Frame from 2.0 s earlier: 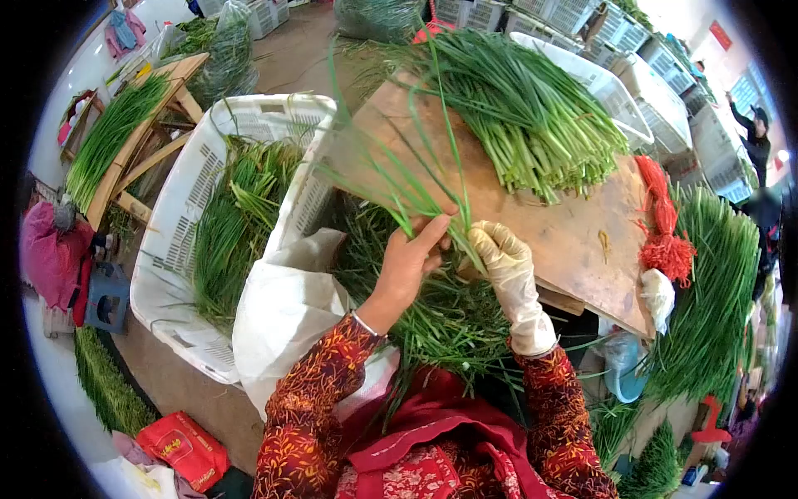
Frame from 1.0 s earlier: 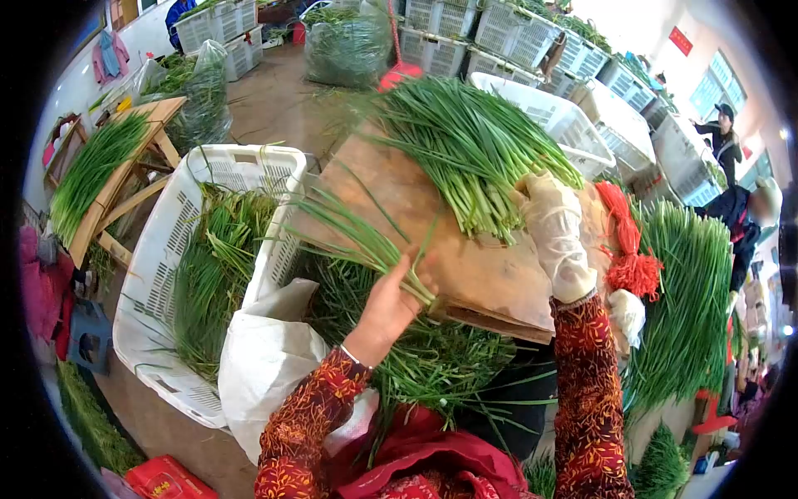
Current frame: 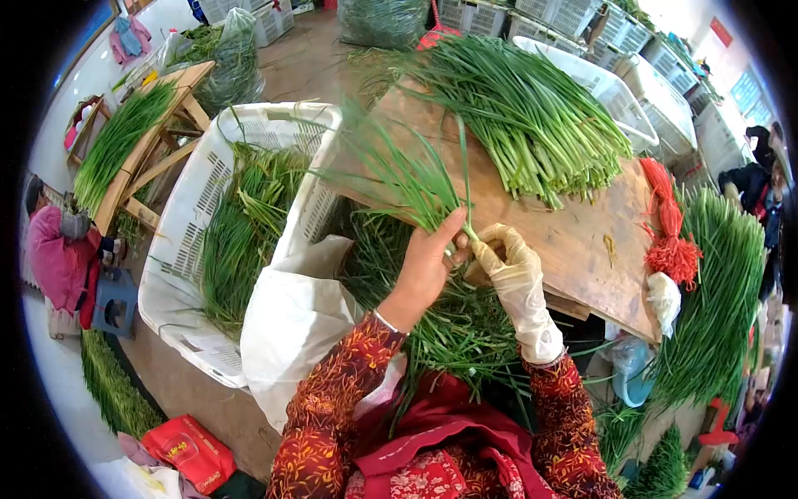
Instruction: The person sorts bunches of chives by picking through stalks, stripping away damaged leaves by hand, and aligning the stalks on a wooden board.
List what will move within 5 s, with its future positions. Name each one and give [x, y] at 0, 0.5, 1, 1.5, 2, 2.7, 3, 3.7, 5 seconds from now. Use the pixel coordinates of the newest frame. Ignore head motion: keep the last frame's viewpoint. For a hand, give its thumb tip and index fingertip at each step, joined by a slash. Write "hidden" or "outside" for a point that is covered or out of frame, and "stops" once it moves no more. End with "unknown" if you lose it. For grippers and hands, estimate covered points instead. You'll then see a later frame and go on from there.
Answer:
bunch of green chives: [418, 187] [423, 167] [276, 159] [415, 179] [428, 175] [345, 165] [392, 169] [389, 200] [416, 195]
left hand: [457, 215]/[464, 212] [467, 217]/[473, 222] [331, 149]/[349, 148] [470, 196]/[476, 196] [471, 222]/[476, 219] [408, 180]/[417, 178] [450, 206]/[455, 201] [443, 251]/[445, 249] [453, 248]/[456, 244]
right hand: [474, 249]/[477, 243] [479, 242]/[485, 235] [547, 210]/[555, 184] [511, 220]/[517, 216] [491, 209]/[493, 202] [497, 179]/[511, 169] [508, 179]/[526, 171] [490, 252]/[485, 254] [472, 278]/[482, 274]

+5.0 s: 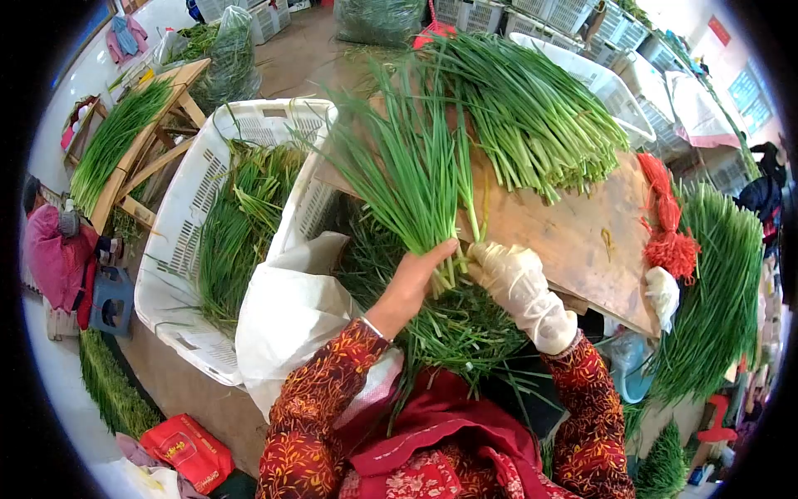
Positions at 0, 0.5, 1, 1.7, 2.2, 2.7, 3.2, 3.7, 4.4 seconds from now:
bunch of green chives: [411, 187] [401, 175] [385, 172] [405, 169] [387, 166] [392, 172] [417, 187] [385, 177] [405, 201]
left hand: [448, 240]/[452, 237] [426, 235]/[432, 235] [427, 210]/[432, 201] [457, 208]/[462, 204] [431, 197]/[436, 197] [438, 216]/[442, 211] [452, 241]/[455, 235] [431, 232]/[434, 229] [458, 273]/[454, 264]
right hand: [468, 271]/[478, 267] [453, 243]/[471, 239] [508, 189]/[523, 192] [486, 218]/[496, 224] [491, 183]/[512, 177] [499, 176]/[513, 175] [483, 248]/[488, 239] [501, 188]/[513, 192] [468, 290]/[464, 299]

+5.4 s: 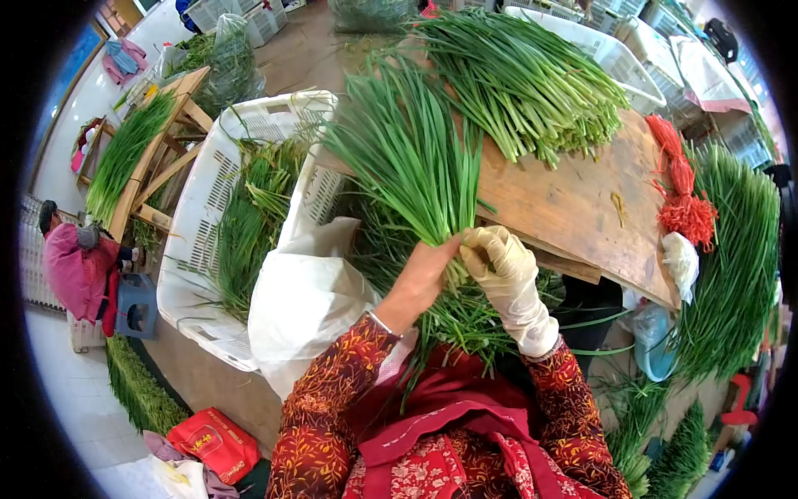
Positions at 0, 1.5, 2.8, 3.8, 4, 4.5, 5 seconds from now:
bunch of green chives: [421, 162] [404, 188] [404, 187] [424, 203] [358, 189] [505, 161] [524, 210]
left hand: [466, 235]/[471, 229] [446, 242]/[450, 231] [464, 243]/[467, 229] [469, 260]/[469, 253] [436, 228]/[437, 215] [588, 304]/[586, 282] [543, 282]/[564, 224]
right hand: [469, 252]/[472, 241] [471, 295]/[472, 296] [497, 270]/[498, 258] [512, 306]/[510, 289] [650, 199]/[652, 187] [550, 333]/[536, 279] [548, 370]/[512, 374]

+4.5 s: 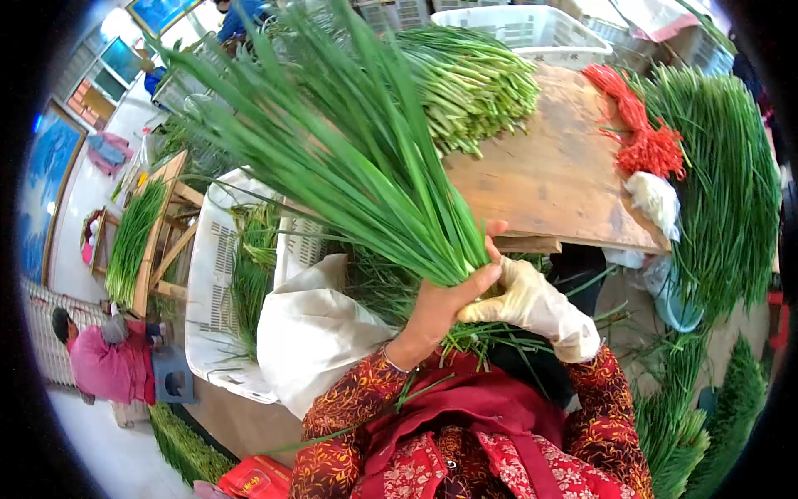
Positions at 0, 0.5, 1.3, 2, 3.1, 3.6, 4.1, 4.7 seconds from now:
bunch of green chives: [374, 175] [384, 216] [544, 124] [601, 174] [590, 163] [586, 158] [586, 161] [567, 149]
left hand: [499, 273]/[494, 253] [398, 263]/[432, 208] [606, 171]/[589, 149] [603, 192]/[610, 175] [605, 209]/[625, 190] [610, 207]/[627, 185] [608, 208]/[624, 190] [593, 201]/[600, 178]
right hand: [464, 310]/[454, 264] [474, 346]/[448, 356] [561, 301]/[538, 299] [632, 282]/[603, 291] [745, 277]/[744, 261] [611, 240]/[615, 238] [612, 239]/[614, 241] [529, 312]/[526, 299]

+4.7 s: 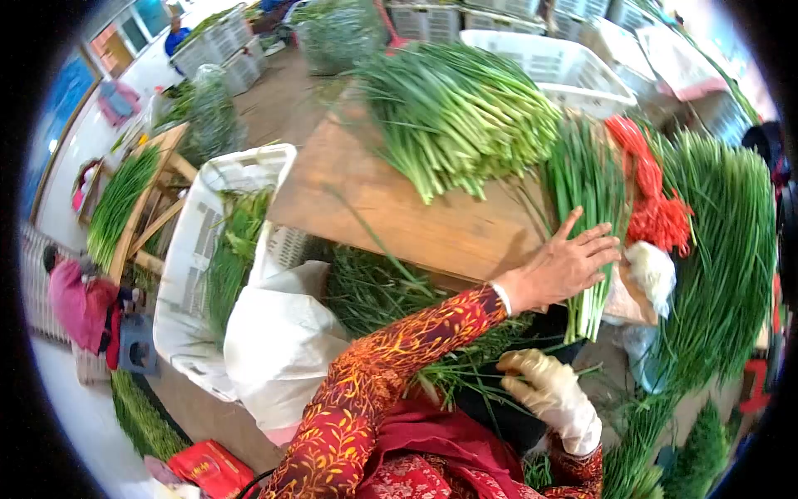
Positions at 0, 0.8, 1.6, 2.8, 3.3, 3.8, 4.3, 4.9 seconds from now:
bunch of green chives: [586, 218] [531, 216] stops
bunch of green chives: hidden hidden [326, 192] [337, 178] [346, 185] [346, 186] [318, 179] [304, 177]
left hand: [599, 277]/[611, 255] [381, 205]/[398, 198] [353, 198]/[364, 194] [355, 196]/[367, 197] [362, 200]/[375, 202] [365, 211]/[373, 216] [330, 195]/[346, 196] [328, 193]/[335, 189]
right hand: [510, 376]/[510, 362] [416, 207]/[418, 215] [409, 202]/[425, 199] [421, 202]/[438, 192] [384, 229]/[388, 232] [386, 220]/[391, 222] [406, 229]/[409, 229] [432, 175]/[453, 162]

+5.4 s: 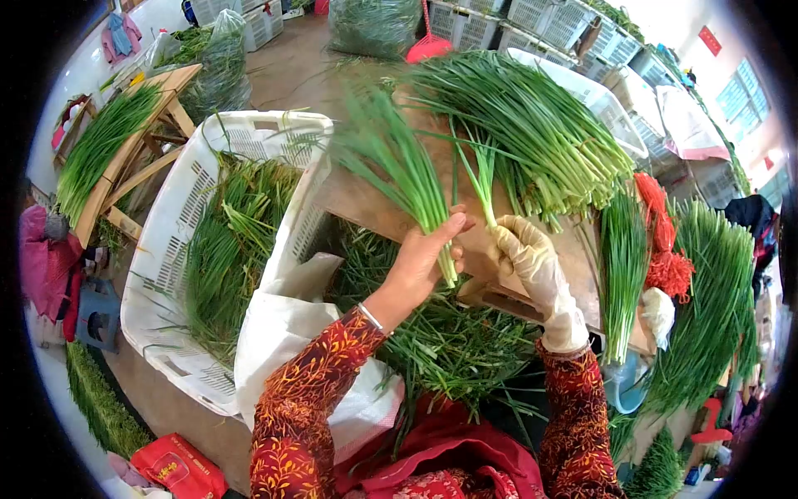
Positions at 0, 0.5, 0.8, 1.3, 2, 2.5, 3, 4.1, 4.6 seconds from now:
bunch of green chives: [405, 175] [341, 158] [415, 195] [299, 171] [379, 177] [324, 145] [402, 181] [404, 175] [404, 172]
left hand: [463, 217]/[467, 213] [395, 175]/[399, 160] [462, 223]/[466, 219] [363, 164]/[362, 154] [445, 214]/[447, 212] [401, 181]/[404, 180] [444, 222]/[447, 222] [454, 221]/[458, 215] [453, 210]/[458, 206]
right hand: [495, 231]/[488, 238] [492, 214]/[506, 215] [484, 238]/[485, 233] [547, 186]/[554, 169] [516, 212]/[512, 214] [471, 259]/[487, 255] [481, 258]/[498, 257] [461, 249]/[468, 242] [497, 188]/[500, 180]

